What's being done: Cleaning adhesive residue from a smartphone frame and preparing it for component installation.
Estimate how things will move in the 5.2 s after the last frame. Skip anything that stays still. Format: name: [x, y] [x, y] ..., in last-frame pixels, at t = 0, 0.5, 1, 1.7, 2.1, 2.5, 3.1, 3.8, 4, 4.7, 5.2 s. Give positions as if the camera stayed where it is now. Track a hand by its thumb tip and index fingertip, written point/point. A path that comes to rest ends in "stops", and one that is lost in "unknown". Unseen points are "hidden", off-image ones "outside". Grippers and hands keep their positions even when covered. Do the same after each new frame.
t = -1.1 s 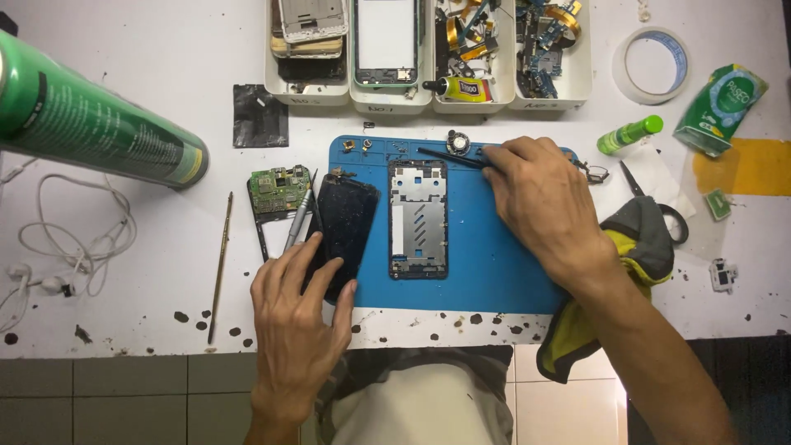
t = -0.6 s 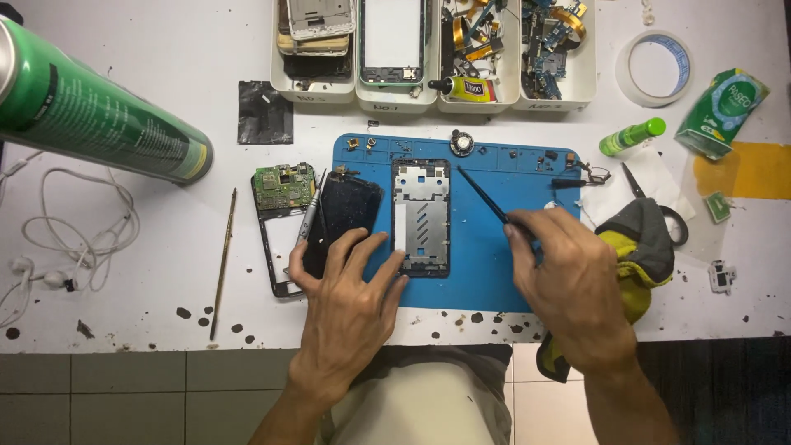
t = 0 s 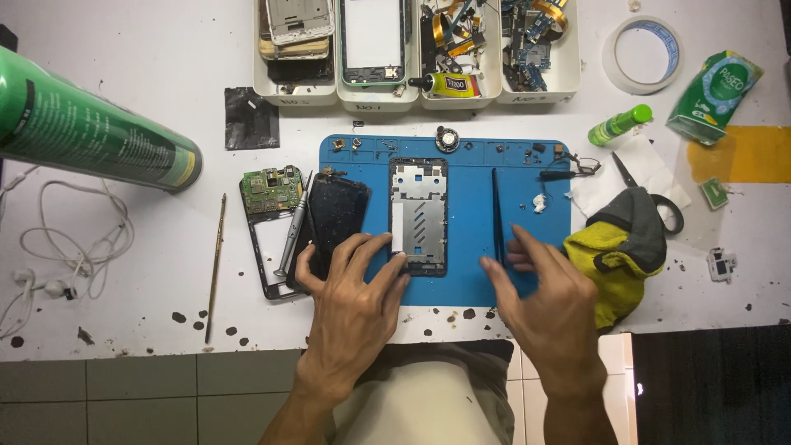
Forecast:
yellow and grey cloth: [613, 260] [597, 280] [744, 231] [722, 247] stops
phone frame with silver metal plate: [418, 216] [418, 216] [418, 216] [418, 216] [421, 219] [431, 220] [448, 214] [464, 221] [469, 225] [441, 215] [434, 226]
left hand: [403, 276]/[404, 259] [459, 395]/[466, 364] outside [416, 278]/[408, 263] [416, 275]/[394, 239] [415, 274]/[389, 239] [417, 268]/[408, 236] [425, 276]/[417, 241] [435, 284]/[425, 246] [406, 274]/[396, 232] [414, 293]/[402, 240]
right hand: [485, 269]/[513, 226] [582, 307]/[600, 287] [731, 226]/[738, 254] [442, 281]/[447, 256] [459, 231]/[471, 193] [456, 240]/[460, 199] [424, 246]/[486, 179] [433, 256]/[456, 202] [453, 228]/[460, 202] [475, 235]/[481, 186] [456, 244]/[467, 205]

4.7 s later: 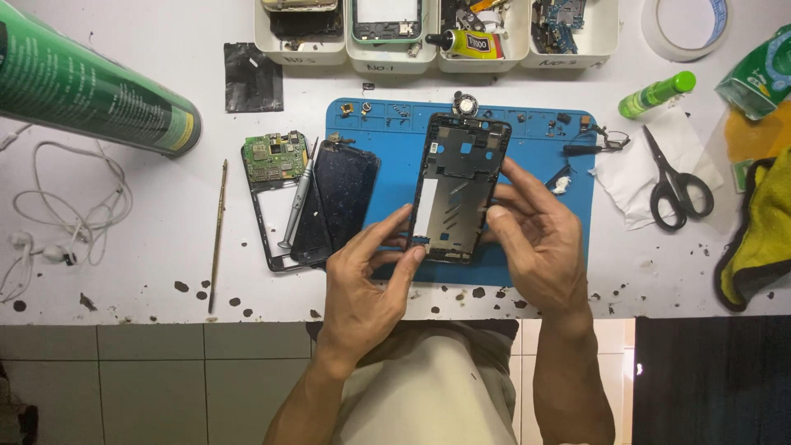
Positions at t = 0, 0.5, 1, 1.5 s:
phone frame with silver metal plate: [459, 189] [450, 200] [446, 203] [453, 198]
left hand: [419, 251]/[409, 206] [426, 271]/[416, 215] [423, 269]/[409, 219] unknown
right hand: [494, 212]/[503, 159] [473, 221]/[486, 179] [469, 222]/[482, 189] [514, 389]/[493, 361]

